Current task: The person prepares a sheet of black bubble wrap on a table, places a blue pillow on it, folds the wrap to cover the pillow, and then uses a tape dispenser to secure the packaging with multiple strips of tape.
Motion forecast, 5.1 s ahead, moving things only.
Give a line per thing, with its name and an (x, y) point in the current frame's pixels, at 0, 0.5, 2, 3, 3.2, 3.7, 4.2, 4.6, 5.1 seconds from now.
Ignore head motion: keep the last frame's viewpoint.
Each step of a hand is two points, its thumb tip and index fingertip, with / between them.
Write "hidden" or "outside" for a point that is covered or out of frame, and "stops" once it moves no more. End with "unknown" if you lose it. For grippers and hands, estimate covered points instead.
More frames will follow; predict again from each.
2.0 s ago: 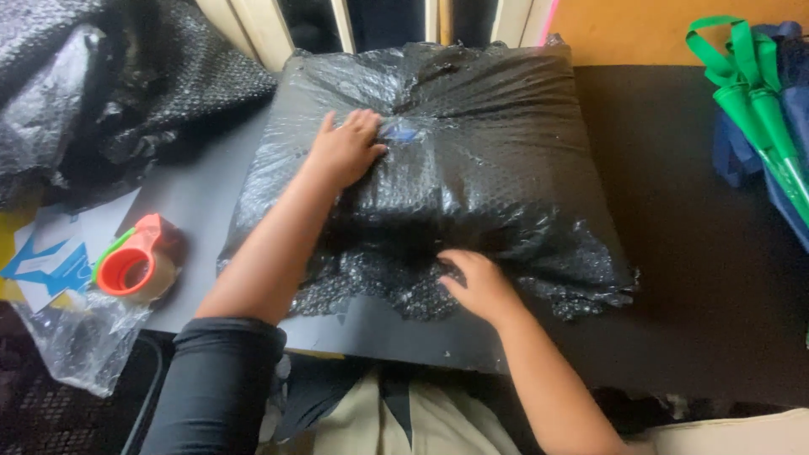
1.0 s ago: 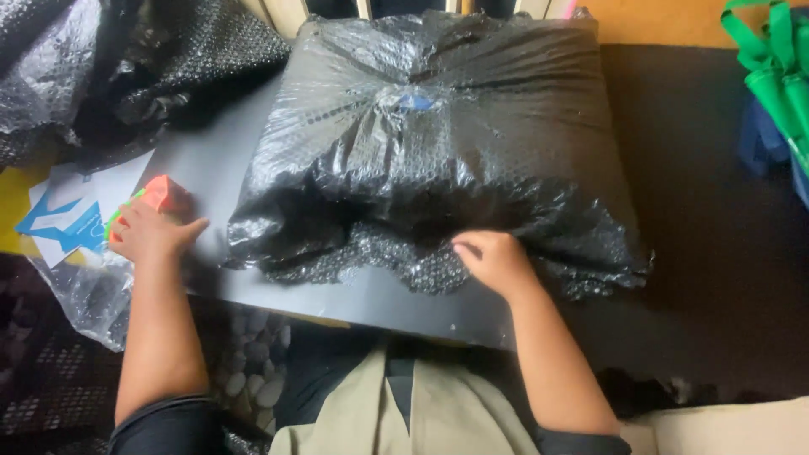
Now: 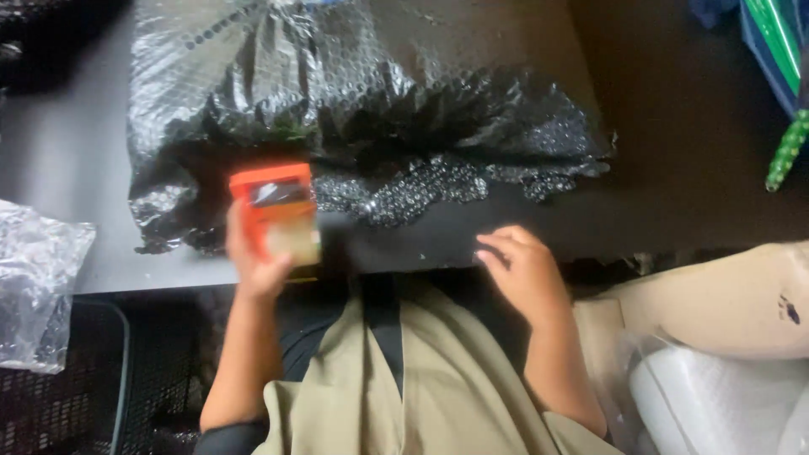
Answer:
orange tape dispenser: (278, 217) (329, 205) (325, 211) (322, 213) (322, 213) (321, 212) (323, 209) (323, 208) (317, 202)
small scrap of clear tape: hidden hidden hidden (456, 261) (459, 259) (458, 256) (448, 268) (444, 274) (458, 274)
left hand: (309, 258)/(249, 192) (339, 240)/(308, 180) (339, 243)/(307, 185) (338, 246)/(305, 186) (337, 245)/(304, 186) (341, 243)/(307, 184) (341, 241)/(308, 182) (340, 244)/(305, 180) (334, 242)/(302, 176)
right hand: (479, 258)/(476, 243) (477, 288)/(486, 267) (433, 270)/(447, 273) (437, 269)/(450, 278) (442, 267)/(452, 276) (443, 265)/(460, 270) (435, 280)/(442, 279) (439, 285)/(443, 286) (492, 286)/(495, 292)

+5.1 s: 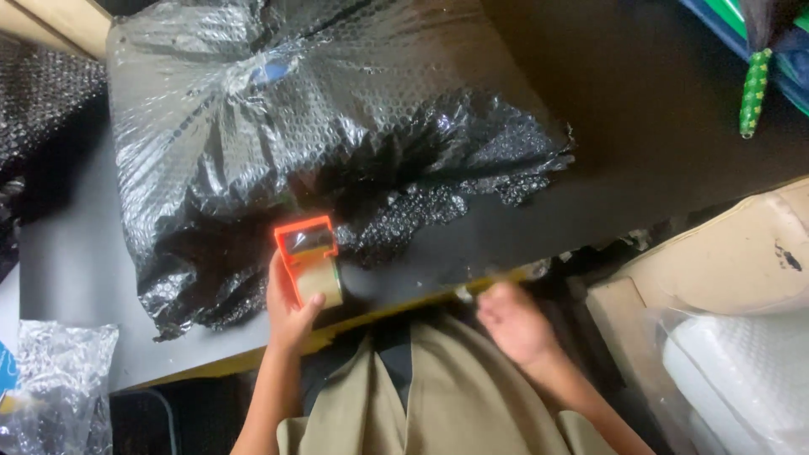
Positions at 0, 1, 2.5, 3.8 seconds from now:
orange tape dispenser: (310, 260) (310, 263) (310, 261) (391, 267)
small scrap of clear tape: (465, 293) hidden (531, 290) hidden
left hand: (334, 293)/(294, 238) (332, 290)/(290, 236) (331, 292)/(292, 239) (411, 305)/(363, 236)
right hand: (501, 298)/(505, 303) (494, 289)/(500, 302) (529, 296)/(539, 298) (405, 260)/(414, 250)

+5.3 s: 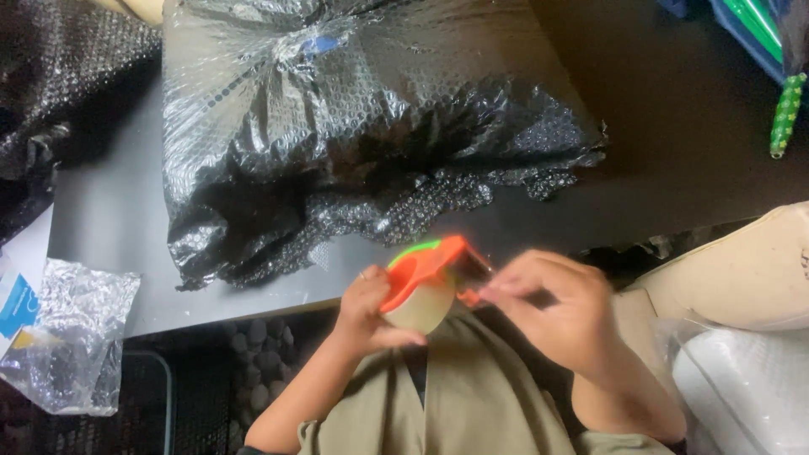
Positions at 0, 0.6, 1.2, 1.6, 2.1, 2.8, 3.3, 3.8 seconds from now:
orange tape dispenser: (423, 283) (418, 295) (452, 335) (451, 324) (450, 232) (441, 242) (437, 234) (454, 281)
strip of clear tape: hidden (495, 256) (564, 274) (599, 283) (618, 252) stops
left hand: (418, 340)/(393, 308) (388, 320)/(386, 316) (415, 363)/(413, 358) (419, 347)/(418, 338) (425, 268)/(421, 260) (436, 288)/(427, 275) (440, 280)/(423, 273) (449, 330)/(437, 301)
right hand: (486, 288)/(506, 301) (515, 248)/(514, 223) (489, 328)/(495, 334) (596, 263)/(594, 263) (602, 239)/(632, 195) (487, 229)/(496, 226) (466, 270)/(484, 274) (574, 245)/(611, 262)

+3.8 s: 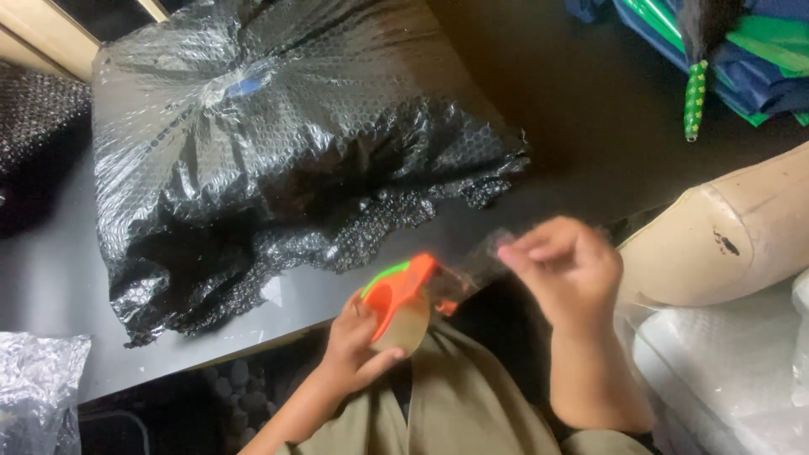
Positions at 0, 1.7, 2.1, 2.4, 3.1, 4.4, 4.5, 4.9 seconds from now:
orange tape dispenser: (404, 301) (365, 301) (383, 285) (373, 249) (379, 258) (381, 312) (386, 320) (383, 336)
strip of clear tape: (480, 259) (505, 300) (528, 258) (527, 258) (521, 253) stops
strip of clear tape: hidden hidden hidden hidden hidden (475, 277) (470, 279) (438, 310)
left hand: (403, 350)/(391, 322) (373, 351)/(342, 341) (386, 331)/(360, 323) (382, 293)/(365, 279) (395, 299)/(375, 292) (375, 359)/(346, 351) (371, 367)/(357, 358) (366, 383)/(354, 373)
right hand: (501, 253)/(535, 266) (493, 279)/(514, 277) (518, 249)/(534, 247) (529, 245)/(545, 209) (398, 241)/(401, 236) (498, 263)/(524, 260) (483, 254)/(506, 246) (423, 280)/(441, 282)

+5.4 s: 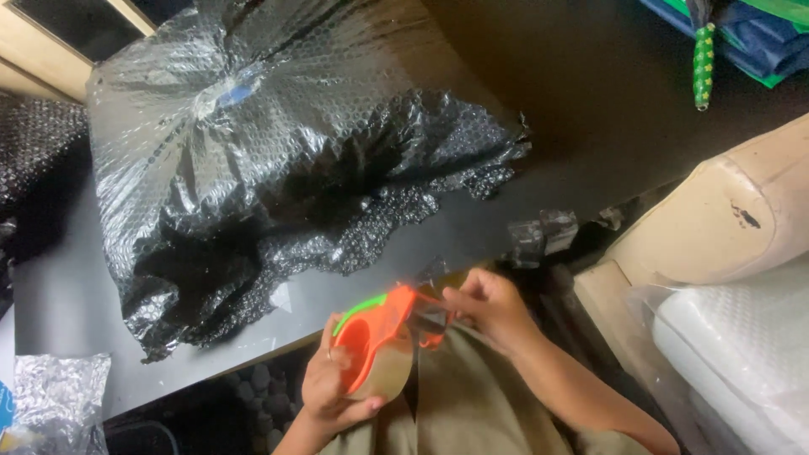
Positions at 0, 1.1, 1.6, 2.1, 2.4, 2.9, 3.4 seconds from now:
orange tape dispenser: (382, 341) (354, 268) (361, 276) (367, 278) (363, 265) (378, 310) (386, 324)
strip of clear tape: (465, 324) hidden hidden (475, 256) (475, 256) hidden hidden
left hand: (378, 397)/(355, 361) (368, 315)/(319, 292) (384, 317)/(367, 305) (396, 313)/(370, 311) (385, 308)/(366, 306) (400, 365)/(362, 354) (390, 386)/(364, 362)
right hand: (447, 290)/(470, 298) (459, 257)/(454, 212) (384, 252)/(386, 230) (397, 262)/(399, 262) (395, 310)/(401, 301) (425, 310)/(467, 313) (457, 245)/(491, 253)

